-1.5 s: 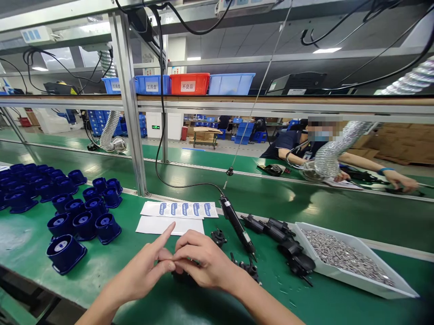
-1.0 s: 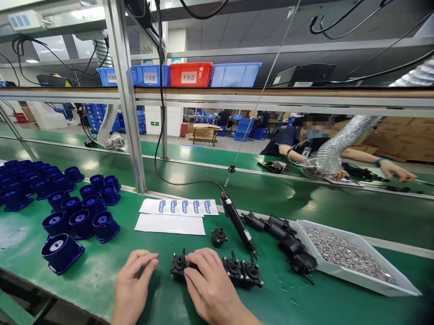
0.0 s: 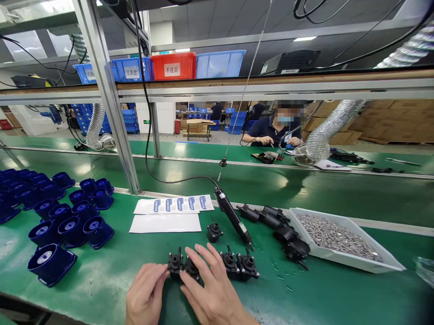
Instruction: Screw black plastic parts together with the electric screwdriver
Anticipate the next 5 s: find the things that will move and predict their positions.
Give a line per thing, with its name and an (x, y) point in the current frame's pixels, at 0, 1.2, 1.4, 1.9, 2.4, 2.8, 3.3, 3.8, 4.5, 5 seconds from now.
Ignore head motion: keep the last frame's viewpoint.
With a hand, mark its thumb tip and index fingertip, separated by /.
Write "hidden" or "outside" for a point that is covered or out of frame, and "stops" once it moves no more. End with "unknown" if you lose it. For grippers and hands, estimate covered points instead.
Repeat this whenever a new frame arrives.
black electric screwdriver: (233, 215) (232, 217) (235, 216) (311, 216) (305, 216) (298, 216) (279, 212) (279, 215) (292, 228) (289, 232)
black plastic pump housing: (248, 265) (248, 265) (248, 265) (248, 265) (248, 253) (253, 255) (254, 255) (256, 257) (252, 260) (251, 261)
right hand: (187, 280)/(183, 276) (226, 206)/(227, 191) (226, 210)/(225, 203) (333, 181)/(296, 188) (324, 193)/(293, 191) (295, 201)/(286, 204) (265, 204)/(269, 204) (264, 206)/(268, 207) (278, 214)/(278, 210) (273, 228)/(273, 224)

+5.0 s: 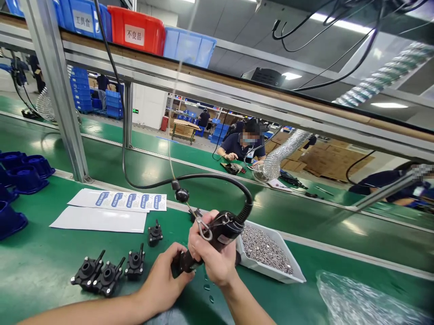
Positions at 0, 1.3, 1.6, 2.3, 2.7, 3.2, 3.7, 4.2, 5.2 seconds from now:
black electric screwdriver: (212, 239) (213, 227) (209, 226) (204, 222) (227, 228) (221, 228) (220, 227) (218, 226) (279, 223)
black plastic pump housing: (179, 265) (187, 264) (188, 264) (186, 262) (184, 256) (182, 255) (182, 254) (182, 254) (197, 282)
left hand: (195, 271)/(192, 263) (193, 273)/(189, 259) (194, 273)/(188, 253) (194, 275)/(188, 254) (189, 267)/(183, 247) (187, 264)/(184, 251) (187, 264)/(184, 250) (188, 263)/(184, 250) (196, 282)/(200, 261)
right hand: (193, 234)/(200, 230) (202, 213)/(209, 211) (193, 212)/(200, 214) (185, 212)/(192, 218) (210, 211)/(217, 213) (206, 215)/(212, 217) (202, 214)/(210, 217) (198, 216)/(206, 218) (263, 202)/(264, 203)

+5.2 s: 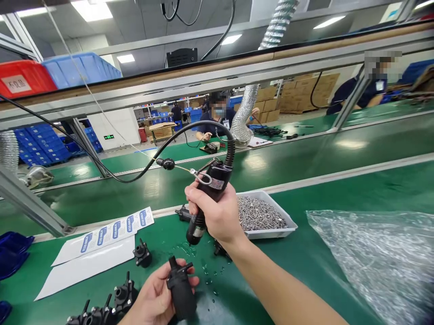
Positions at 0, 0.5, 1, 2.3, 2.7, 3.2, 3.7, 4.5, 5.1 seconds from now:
black electric screwdriver: (209, 200) (200, 210) (178, 224) (157, 271) (176, 238) (170, 234) (170, 225) (169, 223) (166, 229)
black plastic pump housing: (181, 289) (178, 276) (177, 271) hidden (170, 257) stops
black plastic pump housing: (125, 296) (125, 296) (125, 296) (125, 296) (127, 304) (170, 272) stops
left hand: (169, 293)/(185, 263) (181, 284)/(181, 262) (178, 282)/(180, 260) (200, 314)/(193, 273) outside/(140, 268) (175, 283)/(172, 256) (175, 279)/(176, 265) stops
right hand: (186, 188)/(196, 186) (175, 207)/(185, 200) (158, 228)/(167, 219) (158, 249)/(156, 233) (167, 226)/(172, 213) (151, 230)/(163, 223) (150, 225)/(161, 224) (150, 223)/(160, 222) (146, 225)/(157, 223)

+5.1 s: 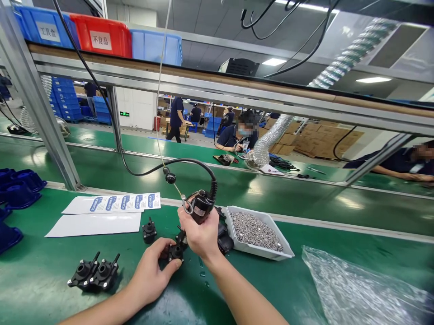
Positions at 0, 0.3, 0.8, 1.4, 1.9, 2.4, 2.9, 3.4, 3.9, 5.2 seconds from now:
black electric screwdriver: (196, 215) (196, 224) (189, 224) (185, 227) (194, 217) (208, 218) (201, 221) (201, 223) (200, 226) (218, 219)
black plastic pump housing: (175, 254) (168, 259) (166, 258) (166, 258) (176, 262) (173, 256) (174, 257) (173, 257) (174, 258) (177, 262)
left hand: (179, 259)/(179, 249) (181, 260)/(182, 251) (180, 261)/(180, 255) (180, 261)/(180, 254) (184, 271)/(183, 262) (179, 266)/(178, 253) (179, 268)/(178, 254) (178, 269)/(178, 254) (179, 270)/(178, 254) (166, 248)/(175, 244)
right hand: (180, 205)/(187, 207) (182, 209)/(187, 218) (172, 218)/(179, 229) (165, 220)/(176, 220) (180, 208)/(186, 213) (192, 209)/(202, 204) (187, 218)/(195, 211) (184, 230)/(194, 216) (181, 233)/(190, 222) (204, 206)/(214, 203)

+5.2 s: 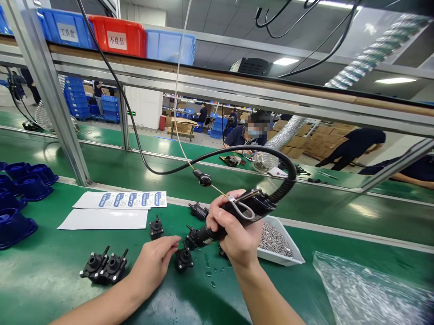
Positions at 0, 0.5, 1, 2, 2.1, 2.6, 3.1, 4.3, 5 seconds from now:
black electric screwdriver: (231, 219) (225, 219) (204, 219) (194, 217) (195, 217) (244, 214) (231, 218) (199, 210) (198, 224)
black plastic pump housing: (183, 260) (183, 260) (183, 257) (182, 255) (182, 255) (176, 231) stops
black plastic pump housing: (114, 267) (114, 267) (114, 267) (114, 267) (114, 267) (144, 264) (172, 260) (176, 251) (170, 256)
left hand: (173, 246)/(182, 242) (173, 251)/(188, 247) (189, 262)/(188, 243) (190, 265)/(187, 247) (189, 266)/(186, 248) (143, 272)/(160, 231) (171, 279)/(181, 243) (182, 257)/(181, 248) (184, 260)/(182, 252)
right hand: (216, 206)/(226, 203) (210, 209)/(219, 205) (187, 208)/(192, 213) (175, 208)/(183, 210) (175, 208)/(184, 211) (227, 197)/(241, 197) (215, 203)/(225, 203) (179, 203)/(187, 204) (184, 209)/(191, 213)

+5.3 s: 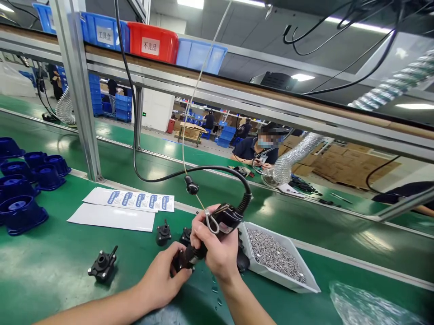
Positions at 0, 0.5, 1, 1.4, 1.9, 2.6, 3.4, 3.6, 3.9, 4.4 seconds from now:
black electric screwdriver: (212, 234) (207, 237) (211, 234) (218, 226) (212, 226) (206, 226) (226, 234) (225, 232) stops
black plastic pump housing: (179, 262) (177, 264) (179, 267) (188, 265) (187, 265) (187, 266) (187, 258) stops
left hand: (191, 270)/(188, 263) (191, 272)/(190, 257) (191, 274)/(187, 260) (192, 276)/(185, 264) (192, 276)/(186, 264) (194, 278)/(186, 259) (188, 265)/(184, 254) stops
right hand: (197, 220)/(202, 223) (187, 229)/(195, 231) (199, 218)/(202, 227) (203, 213)/(204, 222) (195, 218)/(198, 227) (188, 215)/(194, 221) (208, 220)/(213, 229) (207, 220)/(212, 229) (204, 223)/(209, 228) (208, 221)/(215, 222)

